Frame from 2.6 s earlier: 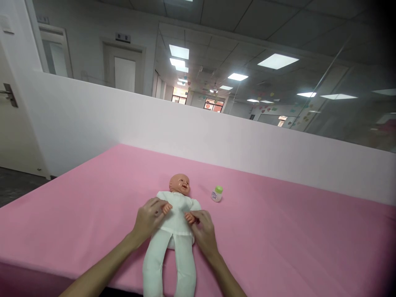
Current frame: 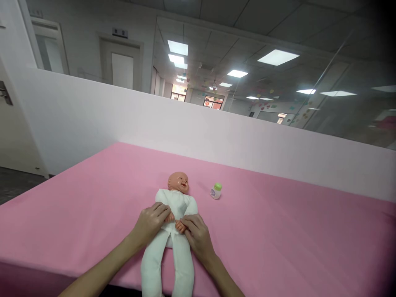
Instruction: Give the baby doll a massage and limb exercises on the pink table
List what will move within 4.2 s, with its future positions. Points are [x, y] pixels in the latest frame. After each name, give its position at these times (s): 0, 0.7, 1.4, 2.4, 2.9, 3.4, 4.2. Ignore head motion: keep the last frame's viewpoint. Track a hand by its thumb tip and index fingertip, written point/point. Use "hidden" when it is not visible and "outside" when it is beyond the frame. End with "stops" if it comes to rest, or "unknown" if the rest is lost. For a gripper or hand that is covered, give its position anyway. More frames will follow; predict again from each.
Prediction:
right hand: [188, 225]/[180, 222] [218, 212]/[220, 217] [222, 193]/[219, 185] [190, 185]/[193, 174] [186, 184]/[189, 173] [187, 207]/[190, 199] [181, 205]/[186, 196]

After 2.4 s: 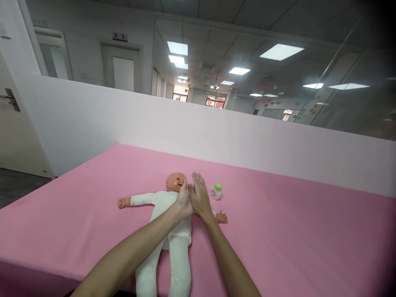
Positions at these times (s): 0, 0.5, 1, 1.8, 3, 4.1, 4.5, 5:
left hand: [187, 177]/[202, 178] [177, 180]/[193, 178] [165, 204]/[162, 194] [173, 205]/[169, 193] [130, 200]/[130, 195] unknown
right hand: [187, 186]/[191, 174] [182, 184]/[187, 173] [186, 207]/[190, 199] [180, 206]/[185, 197] [219, 212]/[224, 214] [190, 186]/[191, 187] [200, 188]/[199, 188] [200, 243]/[194, 244]

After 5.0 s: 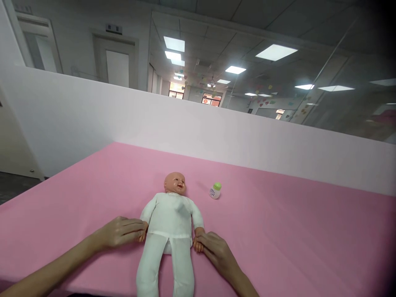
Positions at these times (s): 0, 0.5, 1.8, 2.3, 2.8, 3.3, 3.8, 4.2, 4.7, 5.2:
left hand: [137, 233]/[146, 234] [163, 173]/[159, 178] [142, 211]/[147, 205] [163, 178]/[155, 184] [150, 181]/[151, 179] [138, 236]/[147, 235] [158, 175]/[156, 180] [159, 177]/[155, 184] [144, 211]/[148, 207] [148, 204]/[151, 200]
right hand: [201, 245]/[195, 247] [191, 180]/[191, 183] [202, 221]/[197, 220] [190, 185]/[191, 189] [197, 191]/[195, 192] [202, 246]/[193, 240] [195, 182]/[194, 189] [190, 185]/[191, 192] [197, 223]/[193, 220] [200, 208]/[197, 209]

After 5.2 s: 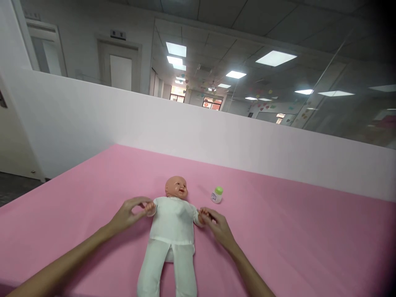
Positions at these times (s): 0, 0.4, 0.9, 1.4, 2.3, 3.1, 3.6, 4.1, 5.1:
left hand: [149, 208]/[153, 204] [164, 182]/[157, 189] [152, 189]/[153, 186] [147, 240]/[151, 240] [161, 181]/[157, 186] [144, 220]/[148, 214] [129, 193]/[127, 196] [127, 193]/[122, 192] [207, 185]/[212, 190]
right hand: [202, 213]/[199, 213] [192, 189]/[192, 196] [199, 198]/[195, 198] [199, 246]/[195, 249] [193, 188]/[192, 194] [203, 232]/[200, 227] [222, 209]/[222, 213] [222, 213]/[223, 216] [221, 200]/[216, 188]

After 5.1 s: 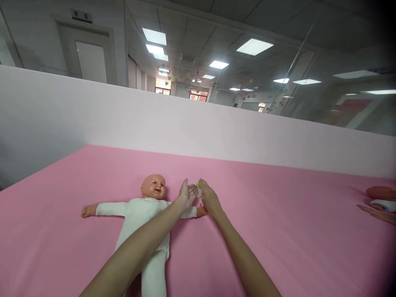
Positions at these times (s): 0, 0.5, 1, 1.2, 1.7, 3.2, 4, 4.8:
right hand: [202, 192]/[197, 180] [159, 194]/[166, 173] [138, 210]/[146, 186] [149, 224]/[152, 203] [146, 225]/[148, 203] [155, 215]/[161, 200] [144, 225]/[144, 204] [152, 233]/[157, 212]

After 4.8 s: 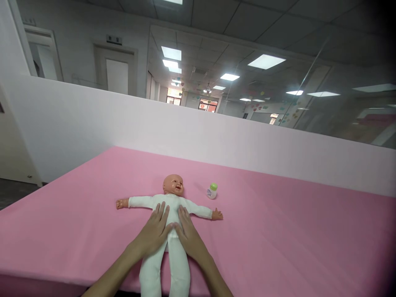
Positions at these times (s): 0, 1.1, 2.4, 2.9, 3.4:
left hand: [172, 224]/[169, 207] [166, 219]/[160, 203] [162, 218]/[156, 204] [153, 239]/[150, 223] [133, 288]/[130, 268]
right hand: [176, 223]/[178, 208] [180, 219]/[184, 207] [182, 218]/[186, 207] [209, 220]/[207, 217] [214, 217]/[220, 212]

